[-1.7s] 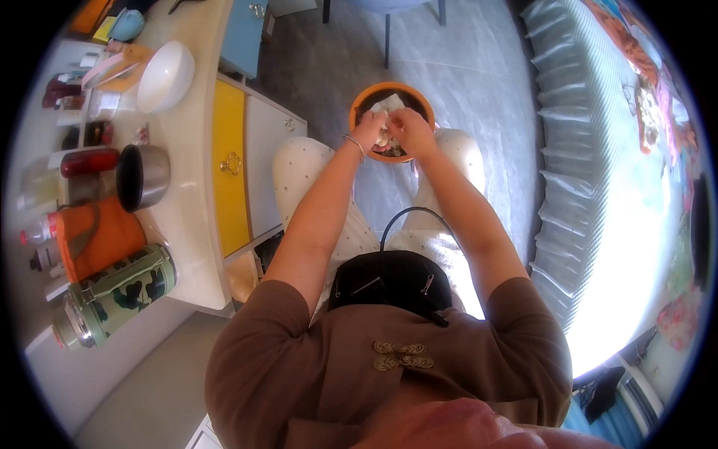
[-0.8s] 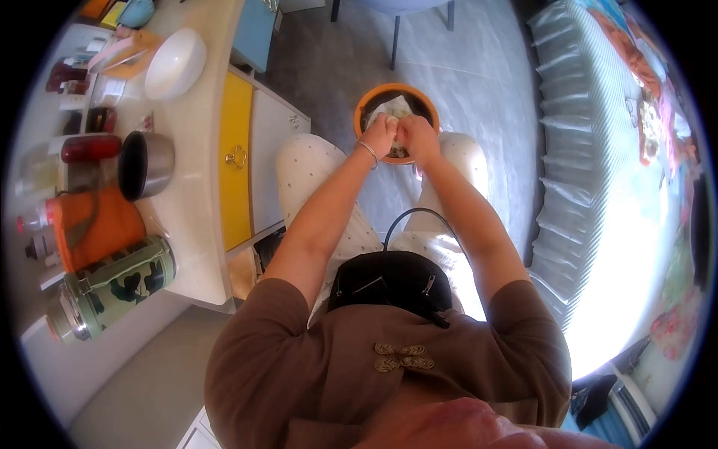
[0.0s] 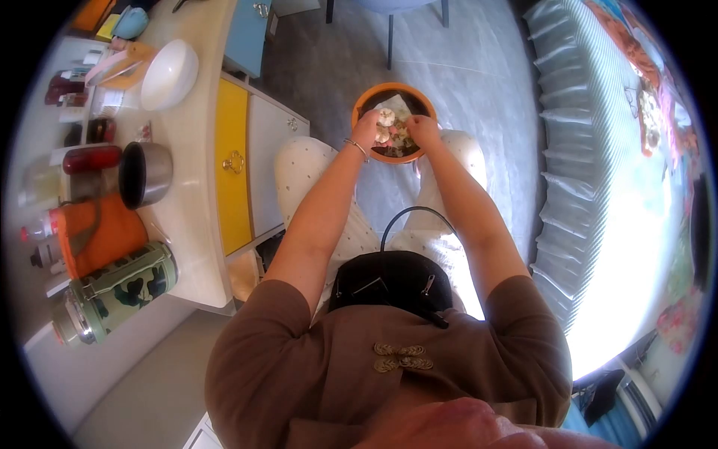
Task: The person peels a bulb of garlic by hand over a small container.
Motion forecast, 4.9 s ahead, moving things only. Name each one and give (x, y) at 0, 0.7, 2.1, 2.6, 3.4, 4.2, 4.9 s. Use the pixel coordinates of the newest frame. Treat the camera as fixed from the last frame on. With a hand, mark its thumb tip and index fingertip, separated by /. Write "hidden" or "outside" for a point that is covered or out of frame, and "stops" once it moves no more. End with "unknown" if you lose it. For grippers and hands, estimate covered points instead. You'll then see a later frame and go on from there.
right hand: (407, 117)/(407, 123) (391, 114)/(391, 126) (400, 124)/(403, 127) (400, 109)/(402, 121) (403, 108)/(396, 112) (403, 116)/(401, 117) (392, 114)/(395, 120)

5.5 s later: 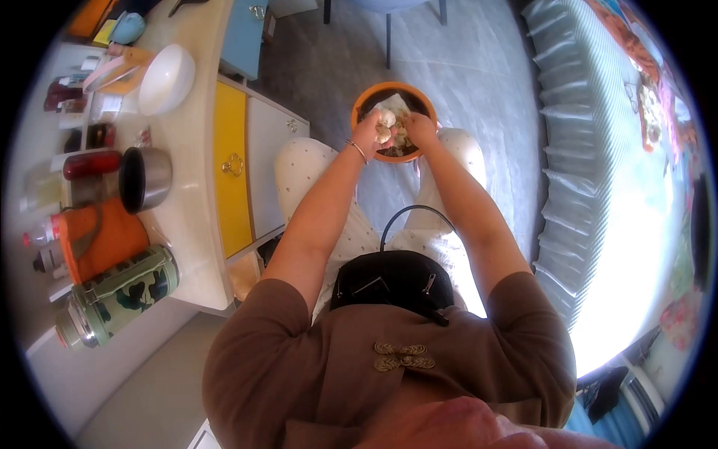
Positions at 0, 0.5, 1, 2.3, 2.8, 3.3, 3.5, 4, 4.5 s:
right hand: (404, 116)/(405, 118) (403, 117)/(405, 118) (385, 116)/(392, 120) (398, 114)/(401, 108) (385, 122)/(397, 121) (387, 115)/(393, 120) (390, 115)/(394, 120) (403, 109)/(403, 112) (403, 115)/(406, 120)

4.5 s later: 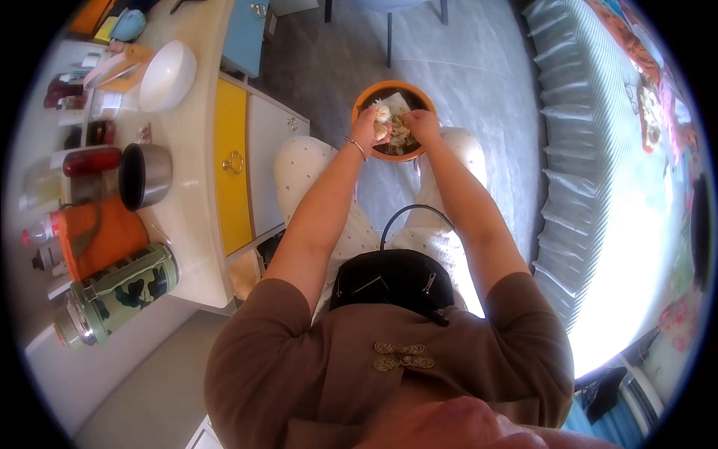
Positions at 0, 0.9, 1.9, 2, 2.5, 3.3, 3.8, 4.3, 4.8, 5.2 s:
garlic bulb: (381, 114) (394, 118) (392, 116) (390, 115) (396, 119) (389, 116) (395, 120) (392, 116) (395, 119) (389, 117)
left hand: (371, 106)/(383, 111) (388, 110)/(396, 114) (387, 110)/(395, 113) (384, 109)/(394, 114) (392, 113)/(398, 120) (381, 109)/(389, 114) (388, 112)/(399, 121) (382, 109)/(395, 115) (389, 114)/(396, 119) (381, 111)/(391, 116)

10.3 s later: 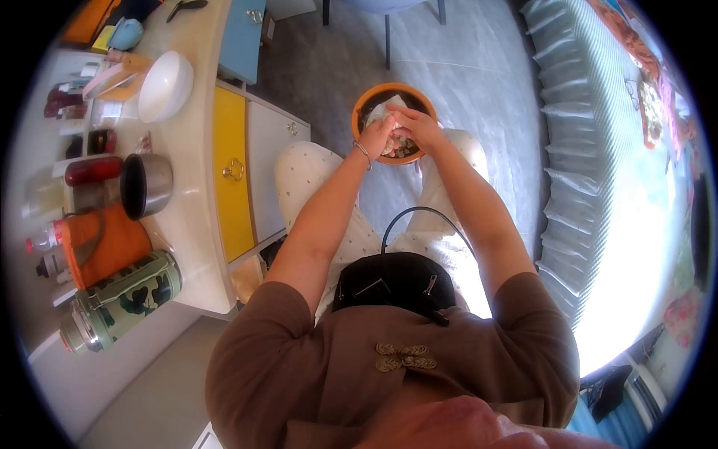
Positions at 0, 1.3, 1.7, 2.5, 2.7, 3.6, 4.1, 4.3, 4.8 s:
left hand: (391, 116)/(398, 131) (388, 117)/(391, 130) (385, 114)/(391, 126) (385, 121)/(383, 129) (393, 121)/(389, 122) (391, 113)/(398, 113) (382, 112)/(394, 116) stops
right hand: (396, 113)/(388, 107) (407, 105)/(396, 106) (402, 107)/(392, 114) (411, 101)/(404, 105) (409, 103)/(402, 102) (399, 110)/(393, 108) (395, 112)/(391, 111) (392, 118)/(390, 110) (388, 121)/(389, 112)

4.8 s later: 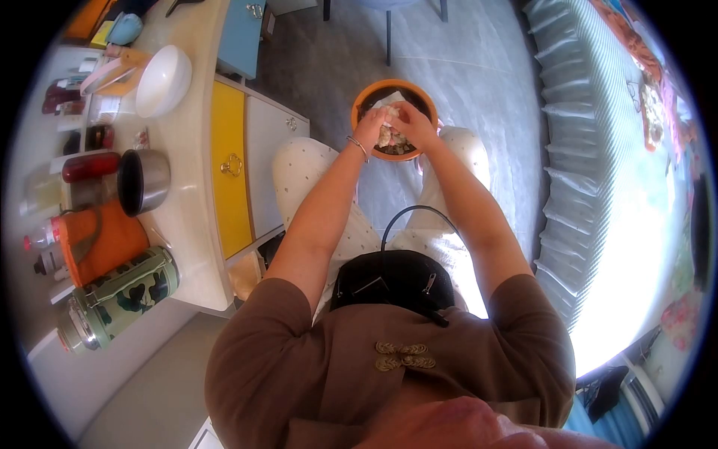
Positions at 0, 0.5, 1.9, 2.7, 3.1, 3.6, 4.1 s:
right hand: (389, 117)/(390, 109) (395, 113)/(391, 114) (393, 109)/(387, 106) (395, 110)/(387, 108) (393, 113)/(390, 112) (398, 112)/(391, 110) (406, 107)/(397, 106)

